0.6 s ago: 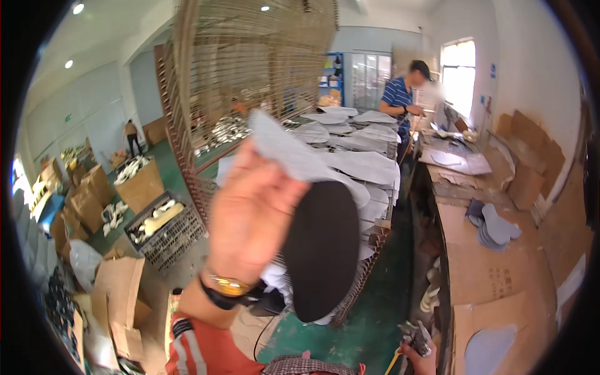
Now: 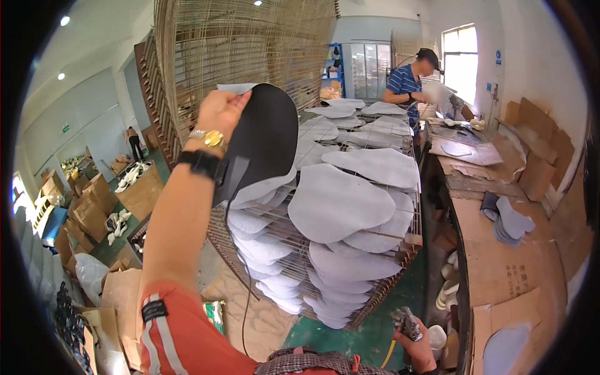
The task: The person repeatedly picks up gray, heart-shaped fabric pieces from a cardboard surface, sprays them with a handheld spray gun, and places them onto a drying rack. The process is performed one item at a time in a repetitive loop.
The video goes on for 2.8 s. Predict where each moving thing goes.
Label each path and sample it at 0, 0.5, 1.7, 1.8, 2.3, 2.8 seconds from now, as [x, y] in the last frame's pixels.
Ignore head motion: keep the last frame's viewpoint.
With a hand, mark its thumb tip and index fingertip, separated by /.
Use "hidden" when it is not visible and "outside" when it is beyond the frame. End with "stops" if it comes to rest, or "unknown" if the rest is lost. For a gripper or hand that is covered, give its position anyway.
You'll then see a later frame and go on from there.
gray fabric piece with black backing: [261, 136] [306, 146] [250, 147] [250, 147] [292, 151] [286, 156]
metal spray gun: [406, 323] [403, 331] [242, 243] [238, 251] [205, 217] [204, 210]
left hand: [232, 91]/[234, 82] [272, 132]/[274, 131] [272, 291]/[291, 279] [263, 273]/[278, 266] [226, 212]/[229, 216] [225, 207]/[227, 212]
right hand: [396, 336]/[403, 318] [391, 340]/[408, 318] [220, 248]/[222, 214] [222, 235]/[210, 206] [276, 149]/[286, 141] [278, 156]/[288, 149]

